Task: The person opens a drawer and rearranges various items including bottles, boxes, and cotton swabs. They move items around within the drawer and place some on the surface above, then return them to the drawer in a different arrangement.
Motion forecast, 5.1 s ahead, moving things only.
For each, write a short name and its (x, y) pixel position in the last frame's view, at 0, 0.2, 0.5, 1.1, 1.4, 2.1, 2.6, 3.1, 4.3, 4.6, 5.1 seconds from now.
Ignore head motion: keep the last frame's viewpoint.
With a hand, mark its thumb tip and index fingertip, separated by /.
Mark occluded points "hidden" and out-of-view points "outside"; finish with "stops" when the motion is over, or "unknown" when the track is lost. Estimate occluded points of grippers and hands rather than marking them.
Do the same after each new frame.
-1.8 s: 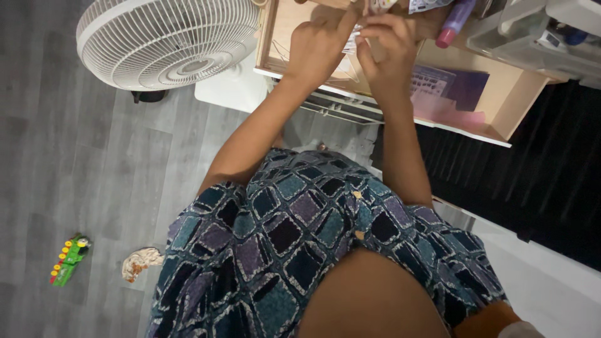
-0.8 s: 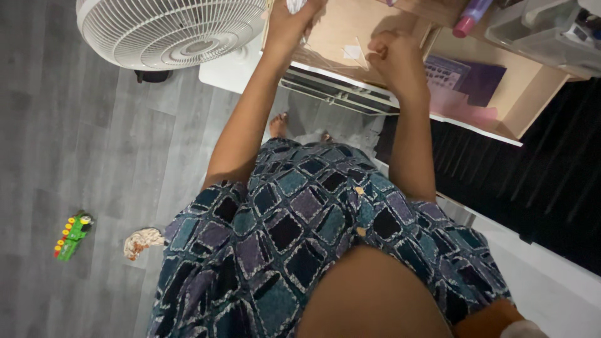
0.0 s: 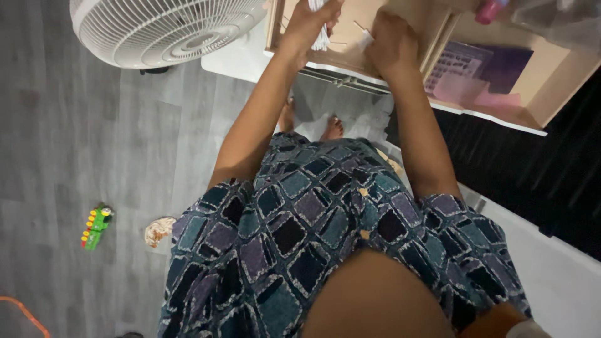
bundle of white cotton swabs: (319, 21) (323, 18) (332, 15) (341, 3) (344, 5) (334, 1) outside (323, 4) (336, 7) (352, 15) (350, 15)
left hand: outside/(334, 13) (345, 4)/(338, 4) (350, 4)/outside (356, 5)/outside (356, 12)/(352, 7) (351, 4)/outside (343, 2)/outside outside outside (371, 16)/outside (369, 9)/outside
right hand: (376, 40)/(377, 32) (374, 41)/(381, 31) (351, 30)/(353, 19) (329, 65)/(336, 47) (330, 62)/(339, 51) (333, 49)/(336, 37) (340, 35)/(339, 26) (341, 33)/(340, 23) outside outside outside

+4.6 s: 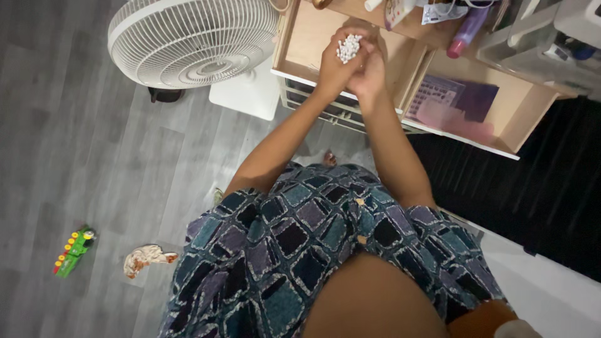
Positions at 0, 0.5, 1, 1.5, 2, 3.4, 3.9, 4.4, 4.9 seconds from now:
bundle of white cotton swabs: (348, 48) (346, 47) (335, 40) (321, 34) (320, 42) (344, 64) (344, 59) (334, 50) (341, 46)
left hand: (365, 50)/(363, 35) (363, 43)/(359, 29) (338, 26)/(353, 19) (329, 16)/(336, 26) (331, 25)/(330, 35) (357, 49)/(358, 51) (355, 49)/(358, 48) (336, 32)/(340, 38) (345, 27)/(350, 35)
right hand: (366, 34)/(355, 27) (379, 29)/(353, 26) (377, 42)/(361, 34) (356, 54)/(355, 47) (357, 66)/(360, 65) (356, 65)/(355, 59) (354, 60)/(354, 58) (364, 59)/(361, 52) (363, 63)/(364, 56)

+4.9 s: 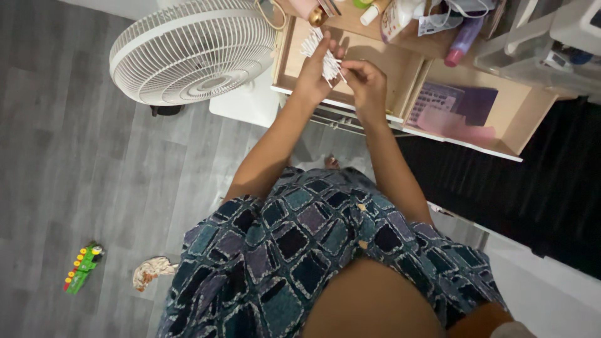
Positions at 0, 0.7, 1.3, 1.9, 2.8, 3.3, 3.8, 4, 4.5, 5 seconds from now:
bundle of white cotton swabs: (322, 55) (343, 45) (344, 52) (326, 45) (327, 42) (333, 52) (342, 34) (352, 39) (343, 44) (346, 46)
left hand: (325, 37)/(331, 44) (362, 41)/(356, 33) (365, 52)/(356, 37) (338, 35)/(338, 30) (344, 38)/(339, 30) (351, 56)/(338, 39) (357, 41)/(348, 19) (359, 47)/(355, 36) (359, 46)/(356, 28) (355, 55)/(353, 30)
right hand: (343, 72)/(344, 65) (367, 31)/(352, 26) (363, 34)/(344, 29) (357, 39)/(338, 35) (354, 48)/(344, 34) (360, 49)/(340, 40) (353, 46)/(361, 9) (336, 45)/(350, 10) (342, 50)/(346, 19) (338, 49)/(344, 16)

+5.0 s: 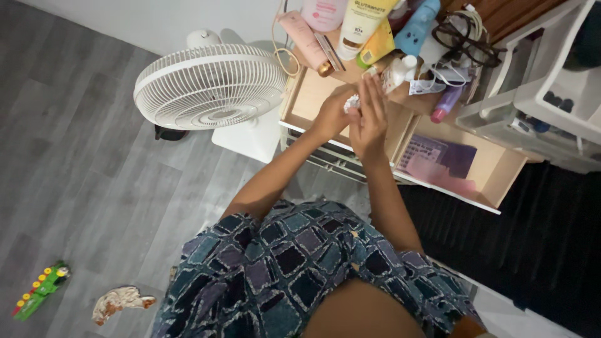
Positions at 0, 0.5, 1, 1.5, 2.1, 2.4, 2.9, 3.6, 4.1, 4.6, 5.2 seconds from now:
bundle of white cotton swabs: (351, 103) (345, 87) (332, 69) (332, 73) (330, 74) (331, 75) (331, 77) (340, 90) (333, 86) (333, 90) (321, 88)
left hand: (358, 112)/(358, 91) (354, 89)/(349, 67) (347, 69)/(337, 63) (346, 73)/(338, 65) (346, 73)/(339, 68) (347, 74)/(340, 69) (349, 76)/(342, 73) (357, 92)/(354, 84) (350, 83)/(350, 83) (349, 88)/(349, 86) (335, 80)/(337, 76)
right hand: (347, 105)/(355, 80) (350, 106)/(359, 86) (335, 122)/(330, 112) (344, 122)/(341, 116) (344, 120)/(344, 115) (353, 104)/(350, 102) (354, 100)/(355, 98) (356, 97)/(353, 90) (352, 97)/(349, 96) (350, 96)/(348, 97) (358, 114)/(358, 110)

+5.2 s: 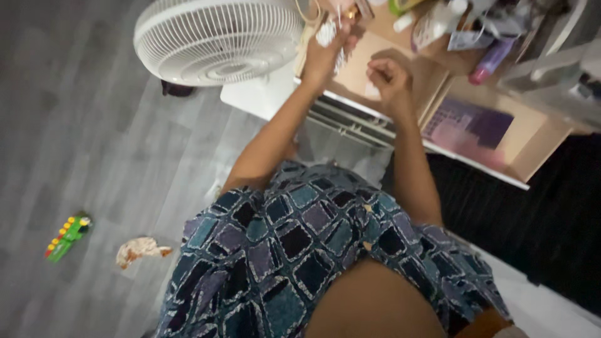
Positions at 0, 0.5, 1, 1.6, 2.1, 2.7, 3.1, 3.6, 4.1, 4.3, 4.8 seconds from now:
bundle of white cotton swabs: (329, 38) (332, 35) (333, 46) (329, 51) (331, 44) (328, 39) (327, 36) (340, 44) (377, 64) (388, 71) (393, 53)
left hand: (346, 29)/(349, 23) (353, 38)/(348, 41) (352, 51)/(347, 50) (349, 55)/(350, 54) (352, 43)/(356, 47) (347, 27)/(346, 34) (346, 24)/(343, 29) (358, 35)/(358, 36) (394, 69)/(397, 53) (404, 82)/(404, 48) (416, 58)/(419, 47)
right hand: (370, 72)/(371, 67) (375, 85)/(378, 78) (368, 87)/(368, 84) (347, 90)/(345, 82) (360, 71)/(364, 70) (357, 70)/(357, 68) (364, 63)/(366, 60) (373, 54)/(376, 55) (410, 52)/(387, 38) (412, 50)/(395, 36) (436, 56)/(414, 38)

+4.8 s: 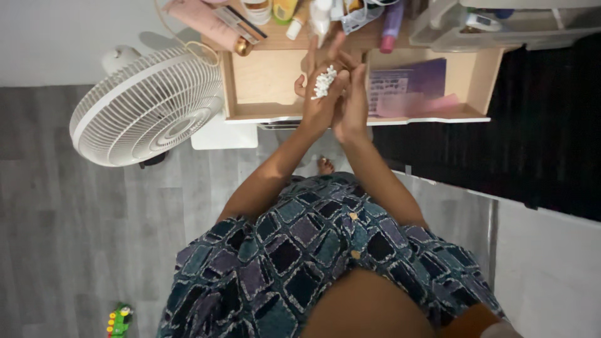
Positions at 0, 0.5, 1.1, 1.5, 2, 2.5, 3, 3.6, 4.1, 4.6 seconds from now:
bundle of white cotton swabs: (325, 83) (378, 75) (445, 23) (446, 11) outside outside outside outside outside outside
clear plastic organizer drawer: (484, 26) (484, 26) (484, 26) (484, 26) outside outside outside outside stops
left hand: (346, 79)/(346, 66) (395, 77)/(392, 63) outside/(441, 4) outside outside outside (448, 25)/(453, 11) (519, 3)/outside outside (473, 13)/(471, 14)
right hand: (365, 68)/(339, 61) (415, 40)/(406, 64) (473, 2)/(462, 11) (432, 30)/outside outside outside outside outside outside outside

